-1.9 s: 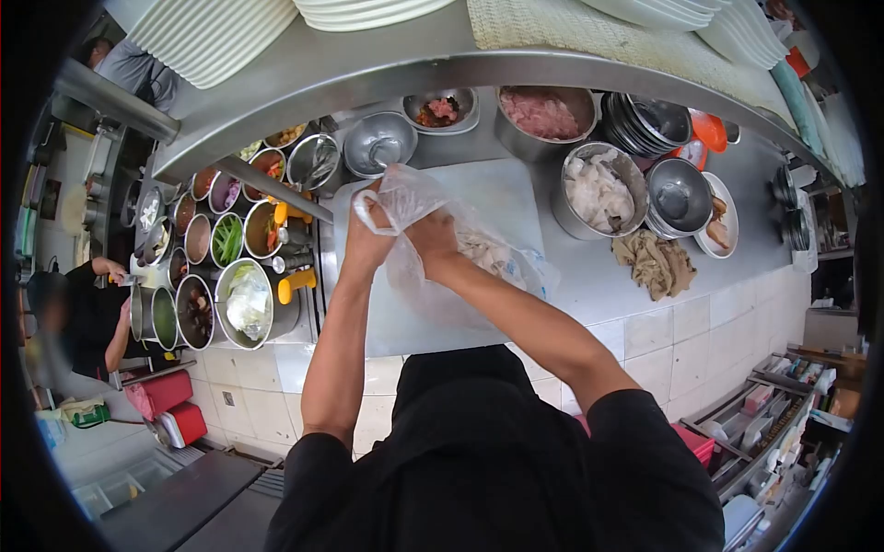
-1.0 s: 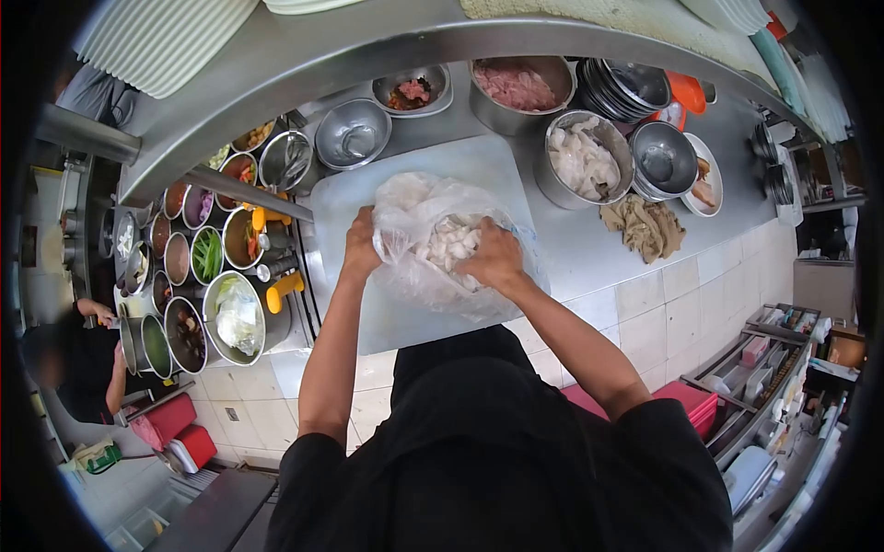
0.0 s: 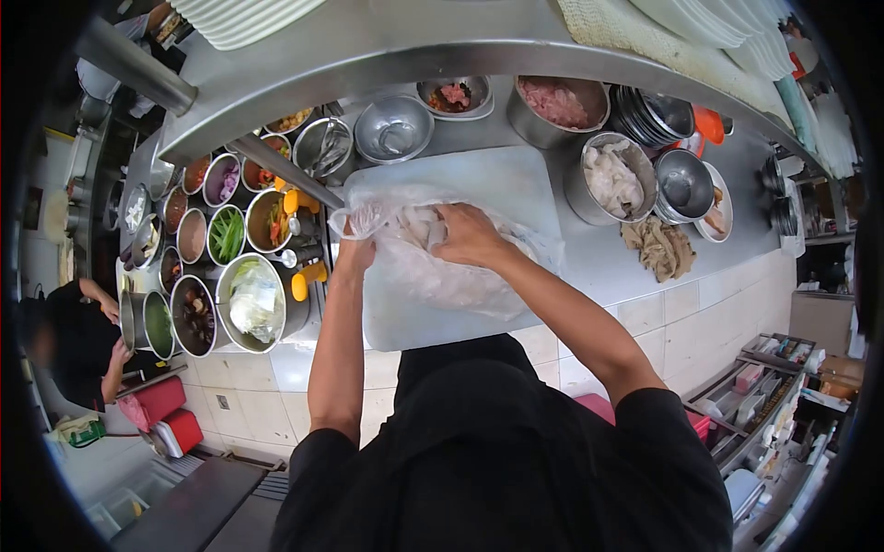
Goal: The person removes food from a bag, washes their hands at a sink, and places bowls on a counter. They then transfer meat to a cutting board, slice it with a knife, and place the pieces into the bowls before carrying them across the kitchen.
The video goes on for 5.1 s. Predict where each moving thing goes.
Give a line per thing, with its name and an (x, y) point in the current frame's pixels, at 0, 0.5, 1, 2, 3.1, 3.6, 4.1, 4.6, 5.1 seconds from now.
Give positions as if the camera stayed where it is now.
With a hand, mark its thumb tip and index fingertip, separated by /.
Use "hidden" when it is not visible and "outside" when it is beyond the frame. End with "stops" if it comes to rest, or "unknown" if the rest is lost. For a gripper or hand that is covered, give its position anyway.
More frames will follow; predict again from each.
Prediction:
clear plastic bag of white fish slices: (439, 258) (443, 248) (445, 239) (469, 247) (473, 243) (477, 237) (469, 246) (463, 242) (454, 236)
handful of white fish slices: hidden hidden hidden hidden hidden hidden (482, 241) (475, 244) (476, 258)
left hand: (378, 208)/(377, 201) (370, 197)/(379, 188) (388, 180)/(402, 167) (447, 254)/(414, 218) (497, 268)/(453, 215) (488, 265)/(455, 220) (458, 267)/(457, 224) (473, 265)/(461, 219) (460, 261)/(461, 220)
right hand: (435, 247)/(436, 205) (410, 225)/(423, 202) (458, 233)/(440, 217) (499, 278)/(518, 237) (515, 237)/(513, 218) (471, 254)/(473, 252) (481, 261)/(480, 249) (490, 261)/(493, 245) (498, 267)/(492, 253)

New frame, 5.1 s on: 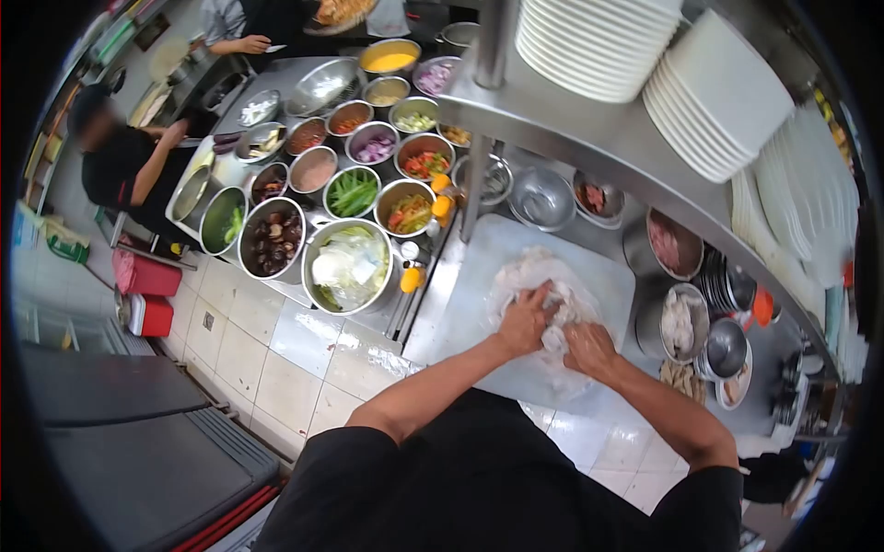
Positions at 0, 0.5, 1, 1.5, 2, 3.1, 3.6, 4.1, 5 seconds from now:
clear plastic bag of white fish slices: (548, 310) (553, 317) (574, 332) (571, 329) (587, 333) (605, 343) (629, 363) (618, 370) (149, 362)
handful of white fish slices: (557, 337) (593, 346) (714, 319) hidden hidden hidden hidden hidden hidden
left hand: (541, 333)/(560, 300) (544, 340)/(560, 302) (544, 340)/(561, 305) (521, 307)/(517, 277) (539, 257)/(522, 266) (528, 251)/(535, 253) (579, 283)/(596, 261) (512, 278)/(527, 241) (135, 298)/(150, 312)
right hand: (570, 352)/(571, 338) (589, 355)/(589, 334) (699, 335)/(702, 323) (642, 346)/(659, 326) (616, 363)/(622, 375) (685, 377)/(689, 371) (616, 280)/(616, 269) (574, 315)/(606, 266) (180, 346)/(175, 324)

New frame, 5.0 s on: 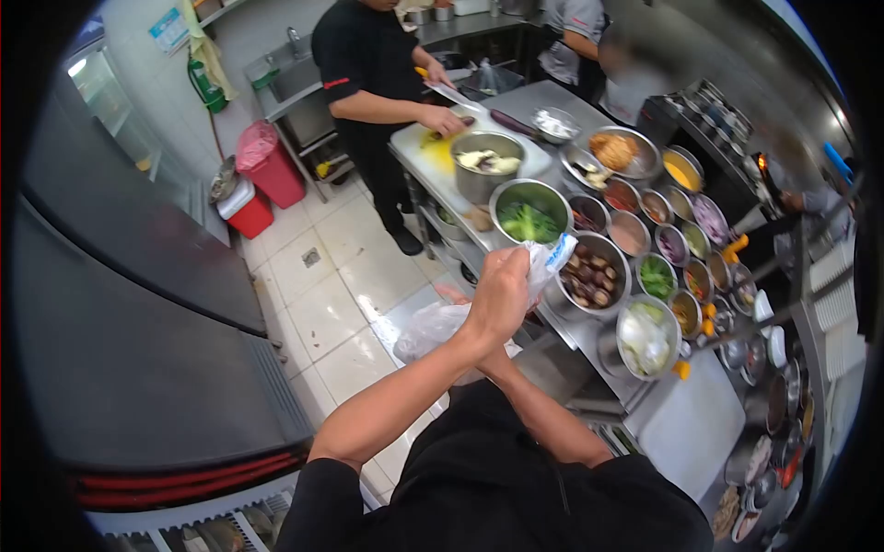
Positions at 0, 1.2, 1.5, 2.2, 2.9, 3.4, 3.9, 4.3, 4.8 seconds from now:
clear plastic bag of white fish slices: (439, 331) (254, 151) (238, 134) (306, 64) (351, 38) (357, 47) stops
left hand: (521, 249)/(534, 282) (249, 159)/(263, 146) (228, 147)/(231, 150) (300, 72)/(296, 71) (347, 54)/(349, 51) (292, 62)/(285, 65) (287, 65)/(296, 66) (306, 79)/(311, 78) (289, 59)/(291, 61)
right hand: (441, 320)/(446, 289) (248, 128)/(247, 132) (235, 115)/(233, 121) (308, 65)/(311, 61) (346, 46)/(358, 37) (354, 55)/(362, 45) (323, 57)/(332, 47) (307, 63)/(304, 64) (314, 80)/(315, 84)

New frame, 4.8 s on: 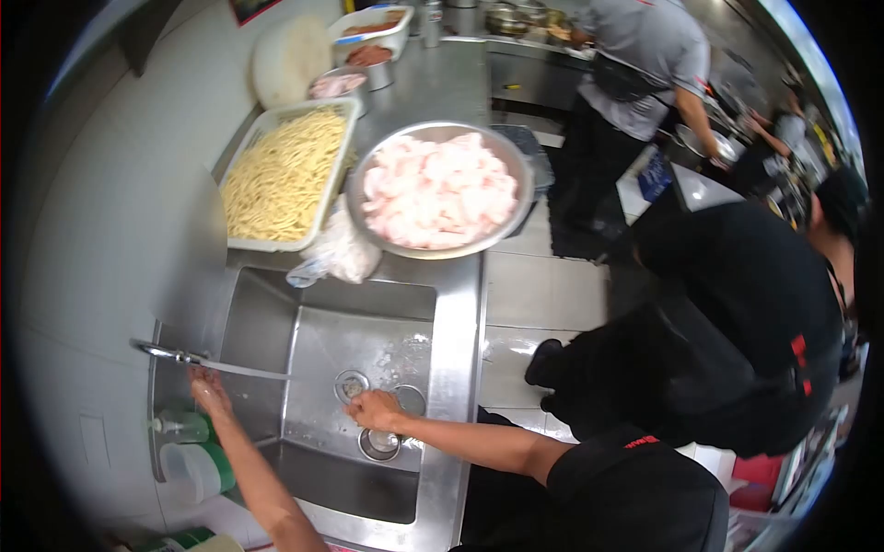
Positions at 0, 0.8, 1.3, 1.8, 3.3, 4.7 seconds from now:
steel pot of white fish slices: hidden hidden (820, 311) (820, 311) (820, 311) (838, 352)
steel pot of pink meat: hidden hidden (823, 295) (823, 295) (816, 281) (839, 319)
left hand: (191, 370)/(194, 363) (544, 454)/(546, 453) (652, 455)/(655, 451) (763, 414)/(758, 414) (810, 279)/(809, 279) (838, 323)/(839, 322)
right hand: (353, 403)/(356, 405) (612, 478)/(609, 480) (750, 457)/(743, 463) (653, 538)/(653, 540) (825, 330)/(822, 330) (836, 363)/(837, 363)

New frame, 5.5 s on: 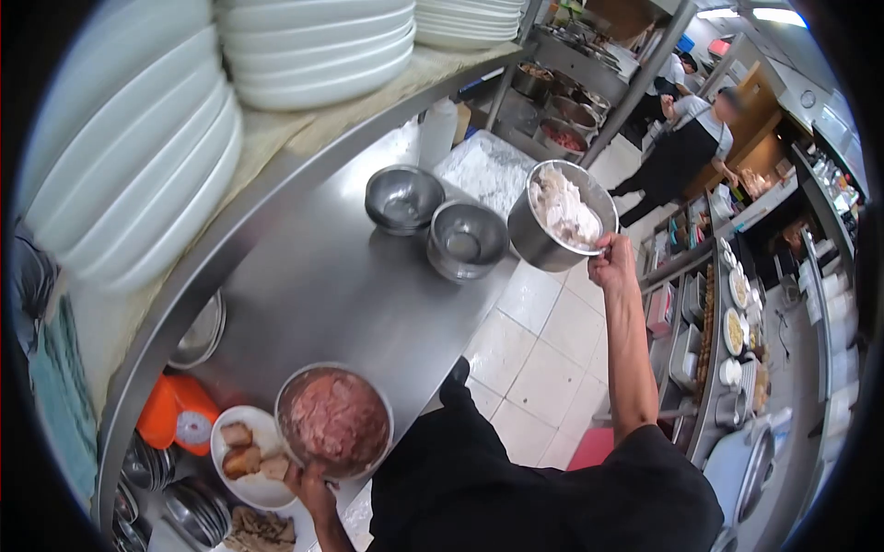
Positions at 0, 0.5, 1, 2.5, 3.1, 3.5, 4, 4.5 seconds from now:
steel pot of white fish slices: (564, 214) (543, 89) (501, 101) hidden hidden hidden hidden hidden
steel pot of pink meat: (333, 421) (329, 425) (329, 423) (348, 402) stops
brown cloth: (260, 530) (260, 530) (260, 530) outside outside outside outside outside
left hand: (317, 461)/(313, 450) (305, 481)/(306, 473) (312, 476)/(315, 471) outside outside outside outside outside
right hand: (599, 235)/(608, 239) (555, 94)/(557, 92) (509, 106)/(505, 96) outside outside unknown

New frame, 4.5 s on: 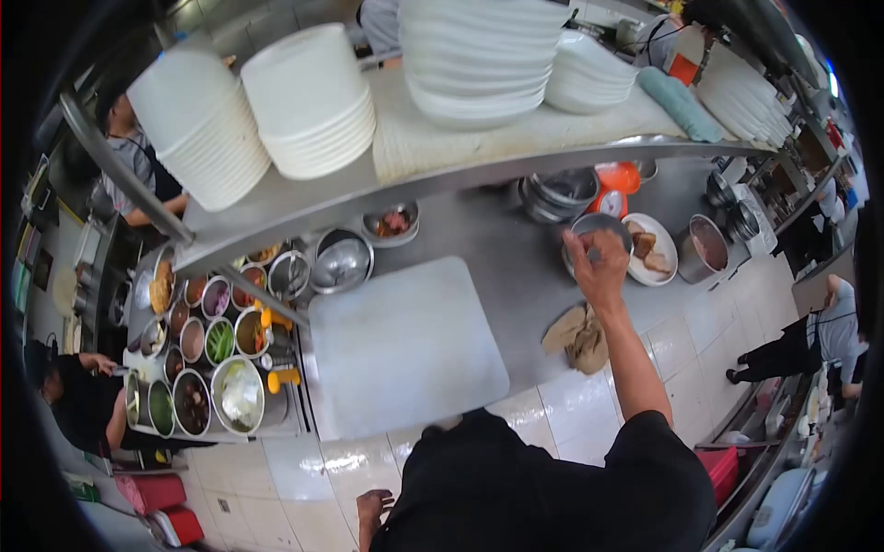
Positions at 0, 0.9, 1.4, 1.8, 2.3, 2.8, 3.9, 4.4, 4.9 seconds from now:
empty steel mixing bowl: (340, 262) (340, 259) (398, 259) (603, 239) stops
small stack of white square bowls: (483, 19) (483, 19) (483, 19) (483, 19) (483, 19) (477, 4) outside (532, 195) (497, 251)
left hand: (380, 491)/(388, 486) (343, 274)/(342, 275) (381, 278)/(380, 282) (578, 236)/(568, 245) (541, 231)/(532, 235) (491, 7)/(410, 13) outside/(434, 18) (456, 257)/(413, 176) (468, 239)/(464, 230)
right hand: (571, 234)/(580, 239) (605, 175)/(615, 166) (707, 238)/(705, 243) (670, 97)/(677, 77) (525, 15)/(530, 5) outside outside (618, 129)/(622, 90) (526, 258)/(536, 250)

